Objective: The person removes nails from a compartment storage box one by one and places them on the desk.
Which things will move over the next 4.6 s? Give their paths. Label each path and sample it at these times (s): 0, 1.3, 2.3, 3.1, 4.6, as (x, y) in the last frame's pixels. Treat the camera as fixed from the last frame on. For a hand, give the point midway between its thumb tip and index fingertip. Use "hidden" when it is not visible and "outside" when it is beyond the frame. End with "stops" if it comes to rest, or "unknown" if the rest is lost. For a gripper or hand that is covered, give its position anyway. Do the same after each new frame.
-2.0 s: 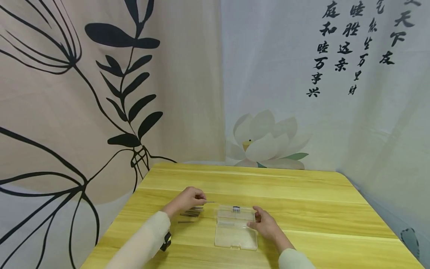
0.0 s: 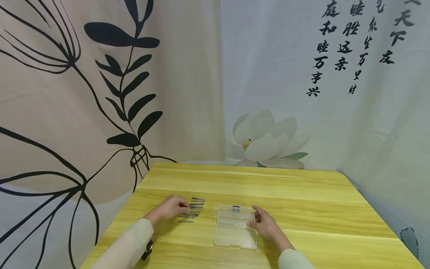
left hand: (186, 210) (220, 213) (222, 219) (221, 217) (224, 221)

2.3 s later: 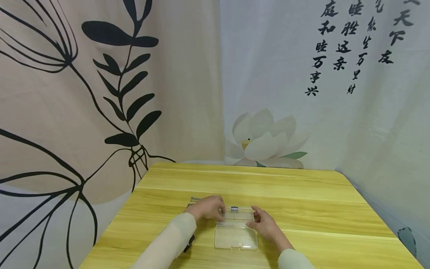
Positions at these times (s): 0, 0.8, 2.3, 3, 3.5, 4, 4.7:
thin metal nail: hidden (228, 220) hidden hidden (225, 209) (216, 203) (197, 205)
left hand: (221, 219) (219, 217) (222, 221) (222, 218) (218, 209) (208, 203) (189, 205)

